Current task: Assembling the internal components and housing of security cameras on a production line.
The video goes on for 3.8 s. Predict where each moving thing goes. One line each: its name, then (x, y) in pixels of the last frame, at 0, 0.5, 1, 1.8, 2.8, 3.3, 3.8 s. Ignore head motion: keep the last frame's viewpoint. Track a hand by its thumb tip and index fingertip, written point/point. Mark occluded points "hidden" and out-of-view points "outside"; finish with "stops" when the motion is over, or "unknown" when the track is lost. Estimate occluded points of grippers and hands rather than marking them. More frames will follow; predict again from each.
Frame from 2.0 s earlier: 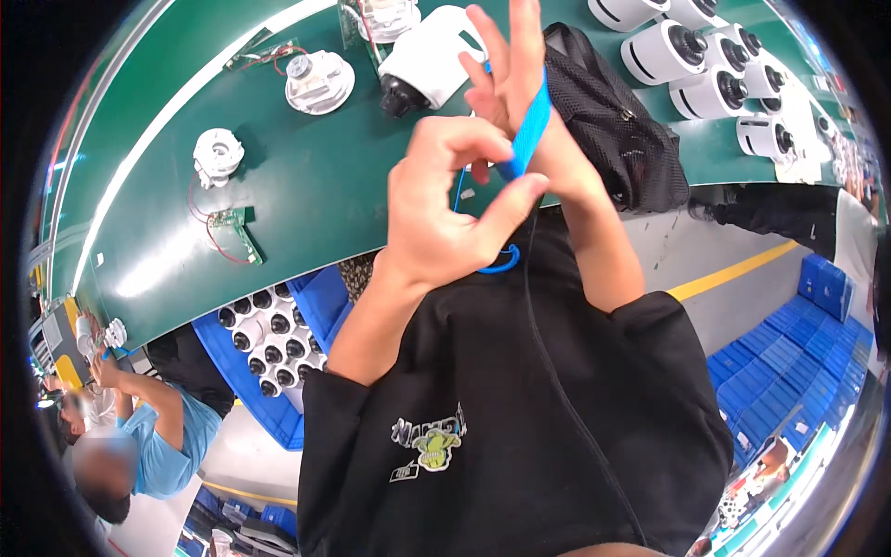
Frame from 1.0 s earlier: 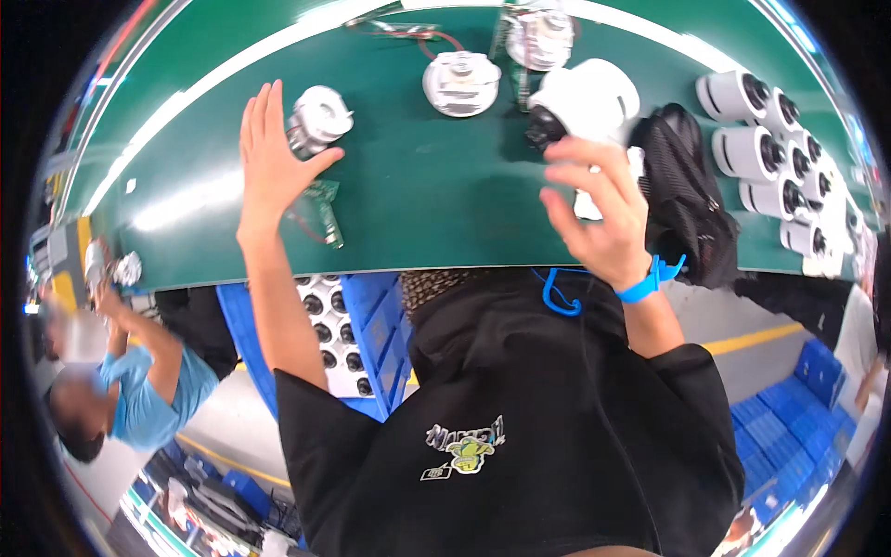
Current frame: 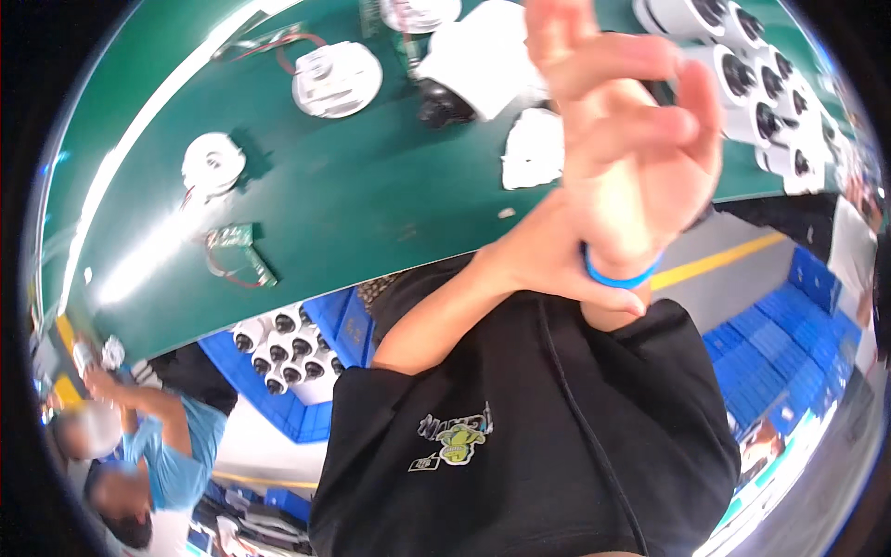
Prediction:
white cylindrical camera housing: (476, 61) (476, 61) (476, 61) (331, 284) (304, 293) (297, 288) (294, 298)
wired green circuit boards: (242, 246) (242, 246) (242, 246) (242, 246) (348, 203) (349, 248) (347, 263)
left hand: (636, 313)/(654, 213) (370, 228)/(279, 165) (169, 242)/(124, 255) (378, 249)/(277, 267) (353, 321)/(268, 261) (346, 322)/(271, 260) (343, 329)/(274, 267)
right hand: (718, 95)/outside (493, 371)/(488, 358) (673, 153)/(683, 99) (388, 342)/(396, 302) (379, 161)/(366, 158) (395, 227)/(374, 226) (411, 238)/(382, 237)

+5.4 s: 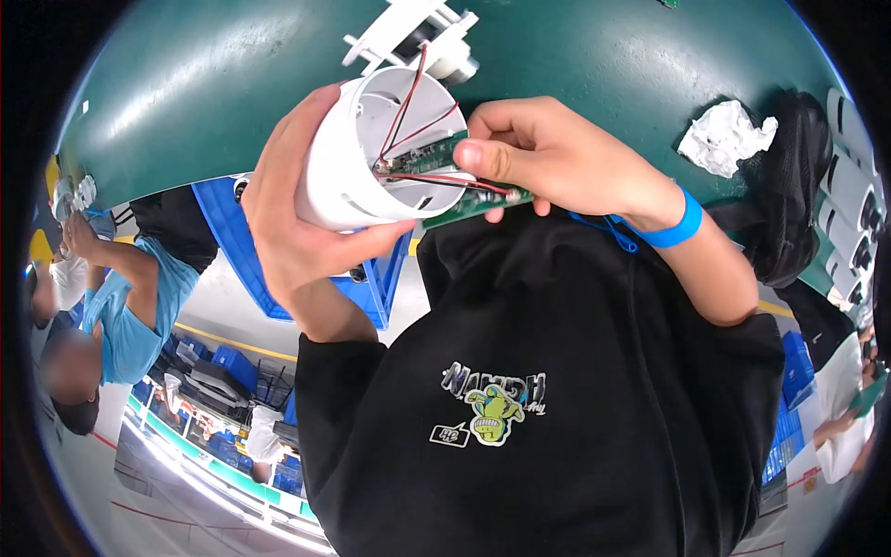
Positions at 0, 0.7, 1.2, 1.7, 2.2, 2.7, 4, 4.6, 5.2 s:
white cylindrical camera housing: (381, 150) (384, 148) (370, 154) (369, 162) (356, 164) (366, 170) (396, 169) (407, 170) (406, 189)
wired green circuit boards: (440, 167) (432, 158) (399, 130) (396, 150) (382, 153) (405, 168) (436, 147) (446, 170) (453, 177)
left hand: (406, 215)/(340, 98) (409, 210)/(334, 97) (411, 216)/(329, 95) (414, 220)/(343, 95) (409, 221)/(340, 92) (413, 228)/(344, 111) (422, 234)/(355, 99) (422, 225)/(371, 88) (416, 234)/(381, 96)
right hand: (446, 152)/(467, 180) (497, 278)/(488, 201) (489, 167)/(459, 127) (491, 188)/(464, 152) (542, 246)/(462, 175) (497, 195)/(475, 191) (494, 176)/(435, 78) (450, 84)/(435, 72) (693, 62)/(687, 49)

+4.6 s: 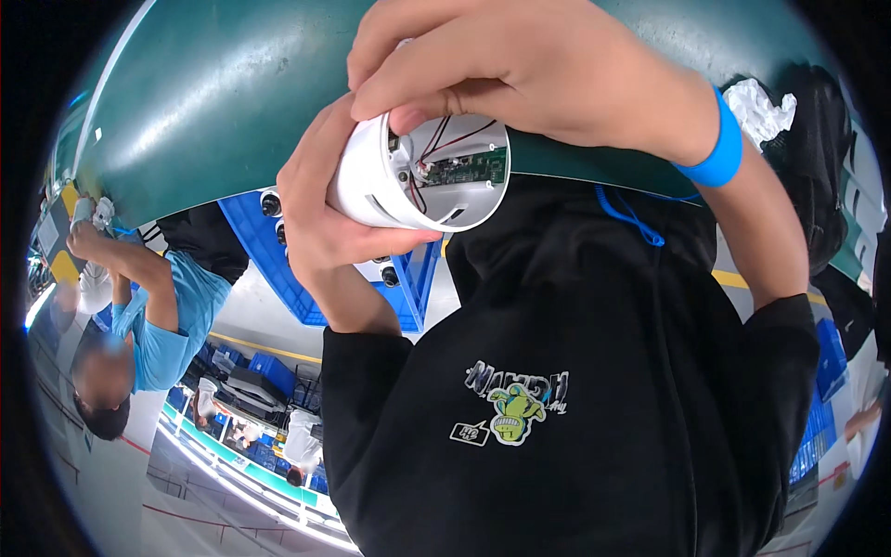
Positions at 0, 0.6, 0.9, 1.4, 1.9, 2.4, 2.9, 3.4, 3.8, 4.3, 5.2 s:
white cylindrical camera housing: (418, 173) (418, 192) (407, 173) (389, 141) (405, 151) (411, 169) (424, 178) (423, 164) (438, 186) (462, 192) (523, 156)
white round motor bracket: (405, 37) (405, 37) (405, 37) (405, 37) (405, 37) (405, 37) (405, 37) (405, 37) (513, 73) (639, 170) (636, 134)
wired green circuit boards: (457, 170) (464, 178) (457, 173) (442, 162) (460, 173) (456, 175) (460, 178) (455, 175) (476, 193) hidden hidden
left hand: (438, 227)/(374, 95) (433, 236)/(382, 102) (429, 225)/(382, 118) (404, 229)/(351, 73) (415, 236)/(359, 70) (421, 231)/(376, 82) (438, 222)/(395, 87) (448, 222)/(381, 86) (464, 249)/(371, 103) (565, 264)/(454, 81) (577, 221)/(504, 76)
right hand: (448, 83)/(431, 72) (701, 40)/(693, 27) (688, 31)/(680, 15) (500, 74)/(471, 12) (530, 176)/(433, 70) (501, 148)/(398, 83) (495, 132)/(389, 58) (545, 83)/outside (581, 53)/(511, 58) (604, 355)/(793, 102) (675, 227)/(669, 68)

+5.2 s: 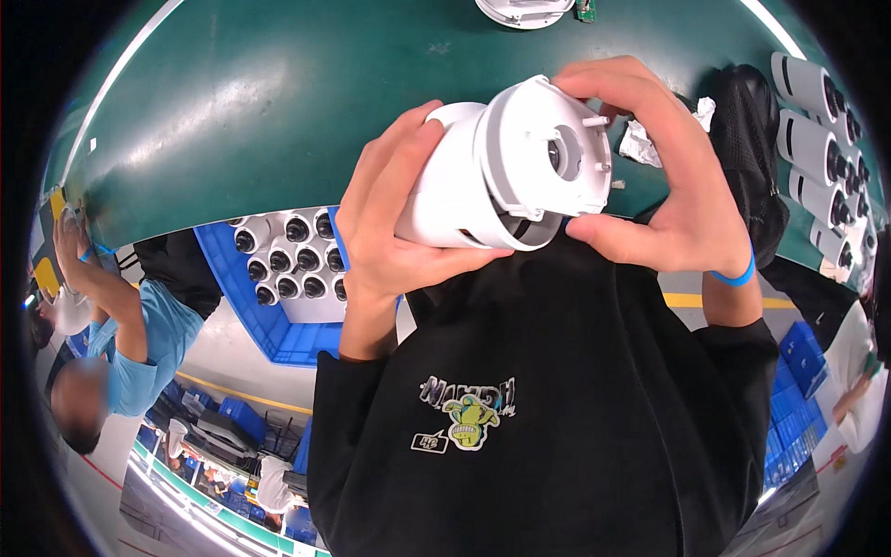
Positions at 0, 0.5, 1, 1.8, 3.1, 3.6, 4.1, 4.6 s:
white cylindrical camera housing: (457, 181) (465, 189) (460, 189) (473, 194) (539, 202) (517, 193) (455, 146) (471, 123)
white round motor bracket: (546, 150) (557, 177) (533, 186) (549, 198) (580, 202) (578, 205) (595, 132) (590, 108)
wired green circuit boards: hidden hidden hidden (473, 167) (608, 244) (551, 197) (490, 156) (504, 135)
left hand: (509, 236)/(438, 115) (501, 254)/(463, 120) (496, 259)/(467, 118) (529, 249)/(471, 111) (540, 279)/(551, 133) (523, 260)/(522, 138) (479, 208)/(432, 90) (476, 185)/(430, 63)
right hand: (589, 224)/(563, 89) (617, 198)/(545, 123) (575, 219)/(514, 165) (577, 308)/(547, 203) (565, 210)/(530, 117) (587, 198)/(547, 126) (612, 163)/(611, 112) (599, 111)/(603, 98)

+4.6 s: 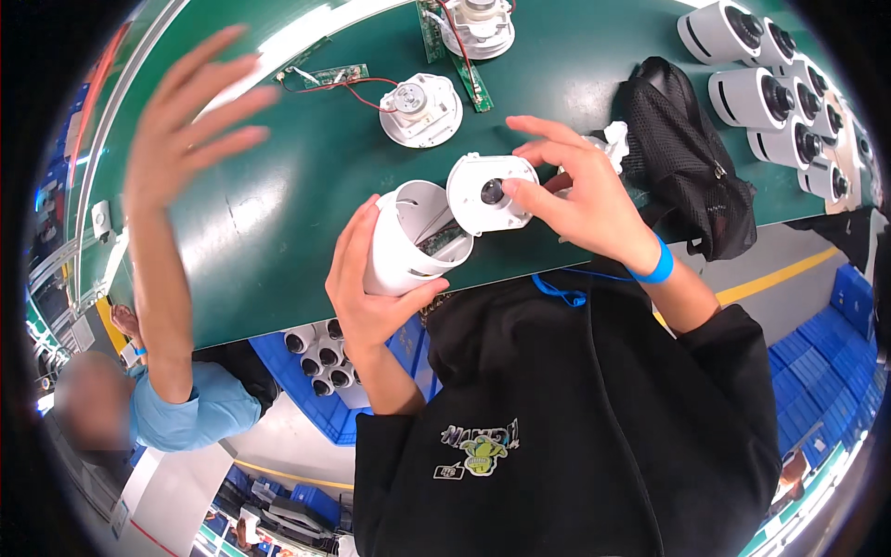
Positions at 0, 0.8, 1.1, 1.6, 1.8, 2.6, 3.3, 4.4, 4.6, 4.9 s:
white cylindrical camera housing: (415, 240) (404, 250) (401, 247) (387, 239) (399, 236) (405, 255) (417, 256) stops
white round motor bracket: (491, 192) (484, 188) (479, 183) (466, 199) (481, 197) (486, 259) (464, 238) (476, 234) (470, 225) (478, 245)
wired green circuit boards: (443, 240) (425, 242) (424, 236) (407, 227) (422, 219) (410, 245) hidden hidden hidden hidden
left hand: (439, 283)/(367, 209) (438, 282)/(363, 231) (431, 275)/(365, 228) (412, 268)/(353, 220) (429, 259)/(364, 227) (453, 264)/(358, 260) (474, 284)/(391, 232) unknown
right hand: (506, 188)/(512, 170) (517, 185)/(516, 159) (474, 236)/(457, 210) (481, 237)/(464, 159) (477, 223)/(490, 160) (486, 304)/(479, 204) (474, 309)/(452, 195) (497, 280)/(459, 194) (493, 277)/(463, 179) (505, 270)/(460, 194)

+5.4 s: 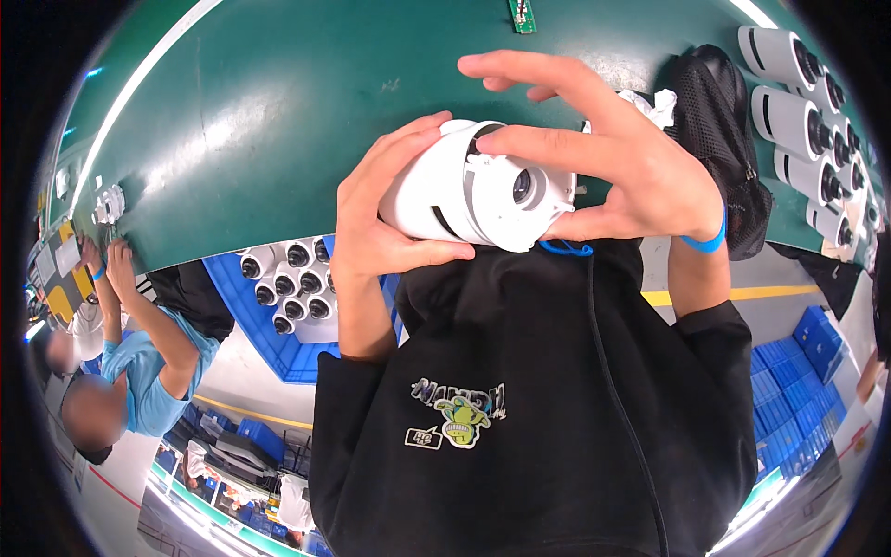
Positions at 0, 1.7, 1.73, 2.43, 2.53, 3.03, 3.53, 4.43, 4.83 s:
white cylindrical camera housing: (440, 188) (461, 178) (464, 181) (498, 156) (507, 156) (546, 160) (566, 175) (529, 183) (495, 167)
white round motor bracket: (518, 192) (527, 178) (531, 181) (528, 157) (532, 152) hidden hidden (572, 172) (495, 164)
left hand: (473, 251)/(439, 130) (504, 234)/(450, 125) (508, 234)/(451, 126) (526, 238)/(460, 100) (530, 227)/(483, 97) (557, 229)/(528, 97) (562, 235)/(543, 123) (528, 244)/(532, 125) (510, 242)/(421, 94)
right hand: (547, 218)/(493, 151) (533, 209)/(527, 96) (533, 222)/(531, 101) (543, 177)/(538, 73) (537, 174)/(516, 83) (556, 139)/(531, 119) (564, 176)/(527, 139) (556, 176)/(523, 113) (519, 261)/(518, 70)

